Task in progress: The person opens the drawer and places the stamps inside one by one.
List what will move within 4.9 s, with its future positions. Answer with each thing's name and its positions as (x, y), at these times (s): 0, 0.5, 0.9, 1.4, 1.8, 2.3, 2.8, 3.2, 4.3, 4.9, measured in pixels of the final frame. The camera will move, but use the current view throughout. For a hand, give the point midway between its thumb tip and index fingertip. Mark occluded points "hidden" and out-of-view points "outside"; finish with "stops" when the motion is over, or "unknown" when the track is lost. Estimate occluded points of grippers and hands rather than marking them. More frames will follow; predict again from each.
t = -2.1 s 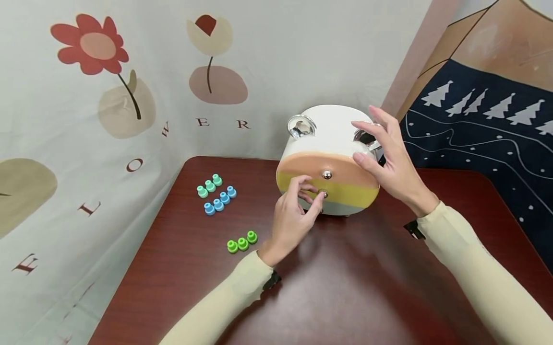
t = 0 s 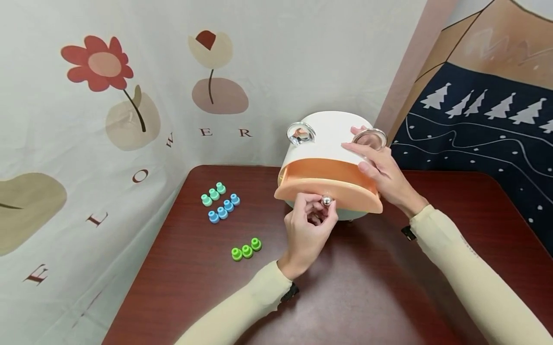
orange drawer: (328, 184) (327, 188) (328, 190) (329, 195) stops
lime green stamp: (256, 244) (256, 244) (256, 244) (256, 244) (256, 244) (256, 244) (256, 244) (256, 244) (251, 223) (255, 191)
left hand: (320, 203) (320, 210) (319, 217) (320, 228) (314, 239) (286, 247) (256, 238) (250, 241) (241, 223) (246, 191)
right hand: (342, 154) (360, 143) stops

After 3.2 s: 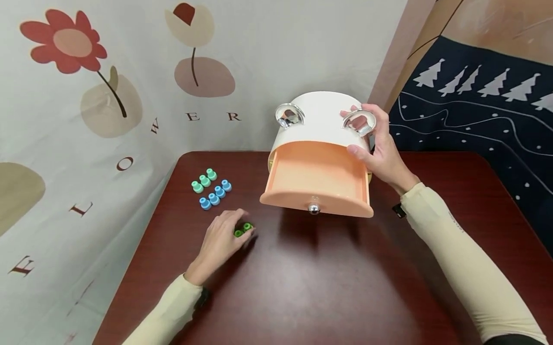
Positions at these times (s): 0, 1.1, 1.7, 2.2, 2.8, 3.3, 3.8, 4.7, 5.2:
lime green stamp: (247, 228) (242, 209) (243, 176) (266, 162) (286, 167) (292, 172) stops
left hand: (241, 226) (231, 209) (234, 176) (256, 162) (276, 167) (284, 173) (274, 168) (241, 210) (234, 230)

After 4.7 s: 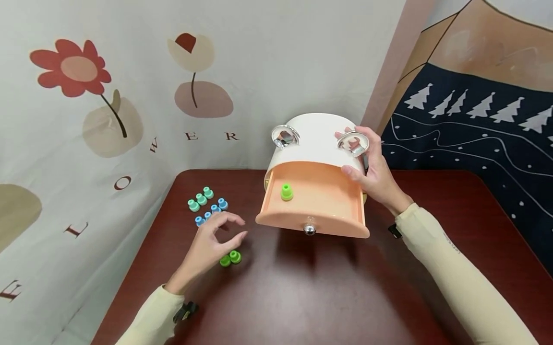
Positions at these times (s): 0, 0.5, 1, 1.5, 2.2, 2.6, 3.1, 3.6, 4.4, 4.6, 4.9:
lime green stamp: (235, 257) (235, 257) (235, 254) (236, 249) (239, 208) (264, 186) (297, 183) (313, 190) (312, 195) stops
left hand: (237, 229) (229, 250) (225, 257) (227, 250) (226, 207) (251, 185) (287, 180) (303, 189) (304, 194) (303, 194) (299, 190)

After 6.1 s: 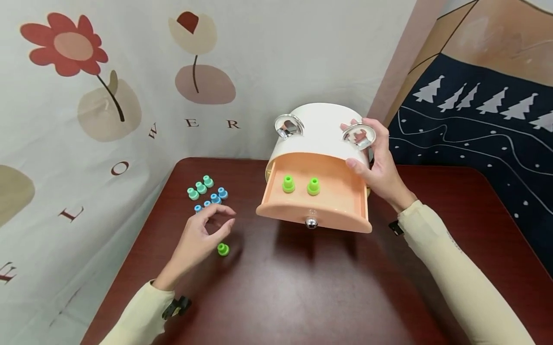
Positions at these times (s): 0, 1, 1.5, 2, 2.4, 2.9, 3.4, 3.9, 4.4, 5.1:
lime green stamp: (223, 249) (221, 249) (222, 243) (234, 210) (257, 186) (311, 173) (332, 180) (339, 186) stops
left hand: (226, 219) (214, 250) (214, 243) (222, 210) (246, 182) (301, 168) (326, 178) (331, 184) (333, 188) (308, 190)

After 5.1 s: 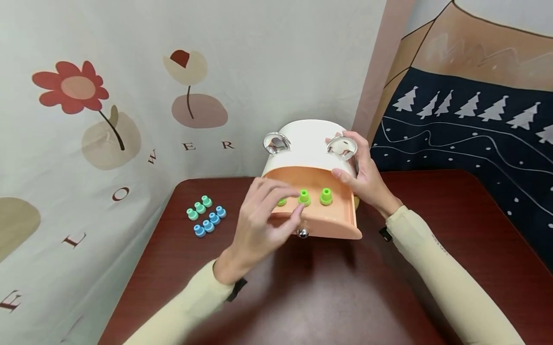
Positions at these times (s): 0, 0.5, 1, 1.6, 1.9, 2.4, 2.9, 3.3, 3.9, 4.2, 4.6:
orange drawer: (308, 204) (306, 203) (306, 203) (307, 193) (308, 186) (306, 180) stops
yellow drawer: hidden hidden hidden hidden (309, 205) (309, 205) (309, 205) (306, 203) (307, 205) (308, 209) (307, 216)
left hand: (295, 201) (289, 236) (297, 234) (298, 213) (299, 201) (301, 190) (298, 205) (301, 207) (302, 209) (302, 220) (301, 239)
right hand: (332, 152) (332, 152) (333, 152) (333, 151) (334, 152) (324, 166) stops

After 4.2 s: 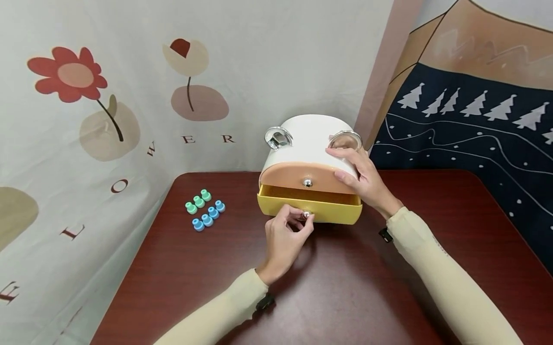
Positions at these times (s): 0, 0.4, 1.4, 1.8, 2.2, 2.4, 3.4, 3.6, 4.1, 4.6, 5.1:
yellow drawer: (309, 206) (308, 214) (307, 220) stops
blue stamp: (198, 224) (198, 224) (198, 224) (198, 224) (198, 224) (198, 224) (198, 224) (198, 225) (201, 225) (205, 230) (217, 223)
left hand: (302, 217) (300, 236) (299, 250) (286, 251) (243, 241) (226, 226) (187, 220) (188, 221) (189, 224) (193, 225) (203, 220)

